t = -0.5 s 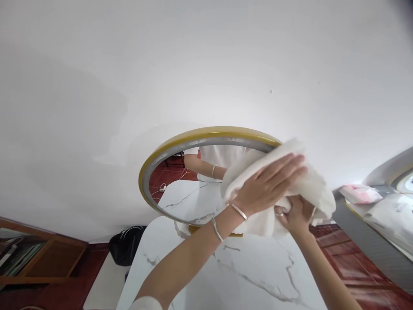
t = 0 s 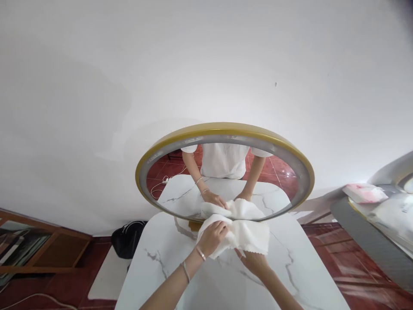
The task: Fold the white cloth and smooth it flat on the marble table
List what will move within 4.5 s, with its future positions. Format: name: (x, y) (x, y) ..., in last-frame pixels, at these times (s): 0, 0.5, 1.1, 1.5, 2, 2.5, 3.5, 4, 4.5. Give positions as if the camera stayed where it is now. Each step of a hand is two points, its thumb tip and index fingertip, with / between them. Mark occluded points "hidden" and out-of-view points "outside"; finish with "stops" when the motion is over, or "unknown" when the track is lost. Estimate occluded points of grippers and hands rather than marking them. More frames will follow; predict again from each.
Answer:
white cloth with scalloped edges: (236, 235) (214, 269) (212, 299) (234, 304) (322, 291) outside (277, 273) (273, 252) (280, 273)
left hand: (224, 230)/(232, 232) (188, 268)/(199, 274) (174, 263)/(168, 267) (194, 260)/(193, 263) (244, 273)/(242, 269) outside (254, 231)/(243, 217) (265, 229)/(261, 217) (264, 269)/(266, 251)
right hand: (238, 247)/(236, 239) (245, 251)/(236, 240) (265, 271)/(253, 270) (290, 273)/(291, 284) (382, 273)/(365, 267) unknown

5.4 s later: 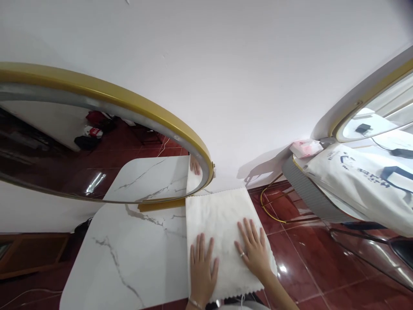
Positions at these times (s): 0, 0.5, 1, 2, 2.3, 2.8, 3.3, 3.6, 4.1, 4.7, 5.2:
white cloth with scalloped edges: (225, 241) (227, 210) (216, 241) (186, 250) (159, 255) (165, 248) (125, 263) (121, 267) (126, 250) (132, 232) (131, 234)
left hand: (212, 257)/(213, 239) (216, 218)/(216, 205) (203, 255)/(202, 238) (170, 225)/(167, 211) (144, 230)/(142, 217) (202, 224)/(203, 209) (163, 230)/(165, 215) (139, 237)/(145, 223) (127, 228)/(122, 216) (130, 213)/(129, 203) (131, 216)/(131, 204)
right hand: (237, 240)/(239, 223) (236, 206)/(238, 194) (226, 252)/(227, 234) (199, 261)/(198, 241) (169, 267)/(168, 246) (180, 266)/(182, 245) (140, 278)/(140, 255) (139, 268)/(140, 249) (144, 227)/(138, 213) (144, 211)/(144, 201) (134, 210)/(137, 200)

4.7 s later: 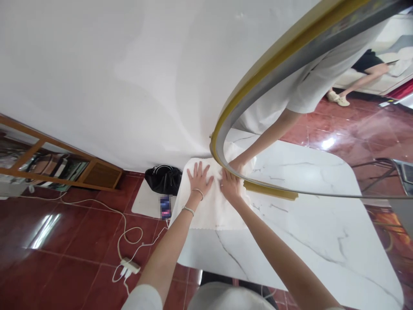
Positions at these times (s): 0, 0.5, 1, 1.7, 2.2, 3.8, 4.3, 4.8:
white cloth with scalloped edges: (212, 196) (213, 198) (212, 198) (230, 234) (227, 209) (305, 238) hidden hidden
left hand: (212, 177)/(209, 167) (213, 181)/(213, 169) (204, 189)/(198, 176) (213, 237)/(211, 220) (211, 204)/(210, 190) (278, 243)/(283, 242) outside unknown
right hand: (225, 181)/(223, 170) (218, 177)/(218, 167) (211, 181)/(210, 177) (220, 268)/(218, 240) (215, 221)/(215, 204) unknown

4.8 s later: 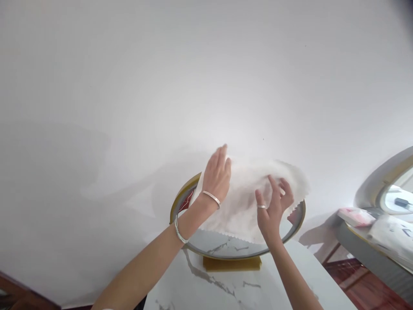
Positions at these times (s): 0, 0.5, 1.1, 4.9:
white cloth with scalloped edges: (247, 196) (238, 192) (224, 201) (222, 229)
left hand: (225, 167)/(231, 160) (210, 176)/(212, 167) (198, 189)/(195, 177) (204, 227)/(210, 216)
right hand: (260, 190)/(272, 176) (225, 181)/(232, 163) (215, 191)/(219, 173) (233, 221)/(224, 216)

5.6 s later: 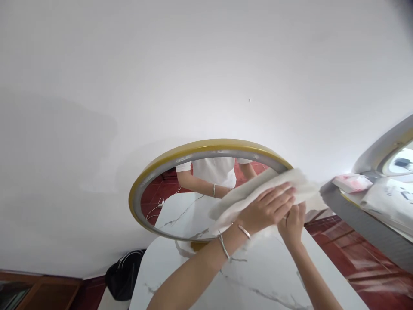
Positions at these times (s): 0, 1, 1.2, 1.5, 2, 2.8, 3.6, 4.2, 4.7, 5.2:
white cloth with scalloped edges: (271, 205) (226, 278) (224, 285) (226, 292) (223, 294) outside (391, 305) outside (328, 306) (297, 290)
left hand: (283, 210)/(293, 198) outside/(222, 293) outside/(221, 303) (215, 302)/(218, 279) (199, 291)/(204, 295) outside (316, 300)/(293, 293) outside (261, 265)/(259, 254) (267, 265)/(263, 246)
right hand: (284, 208)/(282, 200) (248, 261)/(242, 244) (248, 258)/(240, 260) (258, 276)/(245, 276) (271, 297)/(250, 287) (319, 276)/(318, 277) outside/(412, 234) outside (326, 226)/(314, 221) (284, 259)/(279, 241)

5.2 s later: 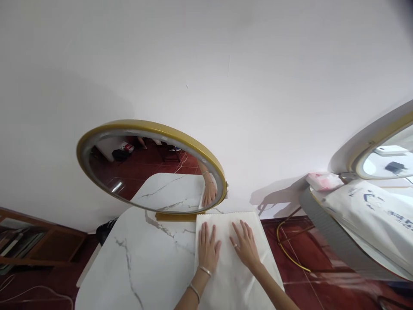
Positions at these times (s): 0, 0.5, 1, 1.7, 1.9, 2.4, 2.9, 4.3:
white cloth with scalloped edges: (232, 263) (231, 243) (235, 250) (237, 232) (238, 233) (233, 255) (235, 230) (179, 272)
left hand: (216, 241)/(215, 226) (219, 213)/(215, 208) (223, 253)/(221, 235) (224, 218)/(224, 207) (225, 222)/(222, 209) (218, 257)/(218, 240) (221, 224)/(223, 216) (175, 239)/(169, 224)
right hand: (231, 239)/(233, 225) (230, 216)/(231, 205) (237, 226)/(236, 213) (240, 213)/(241, 204) (243, 214)/(246, 204) (245, 263)/(247, 244) (242, 220)/(244, 210) (194, 244)/(197, 228)

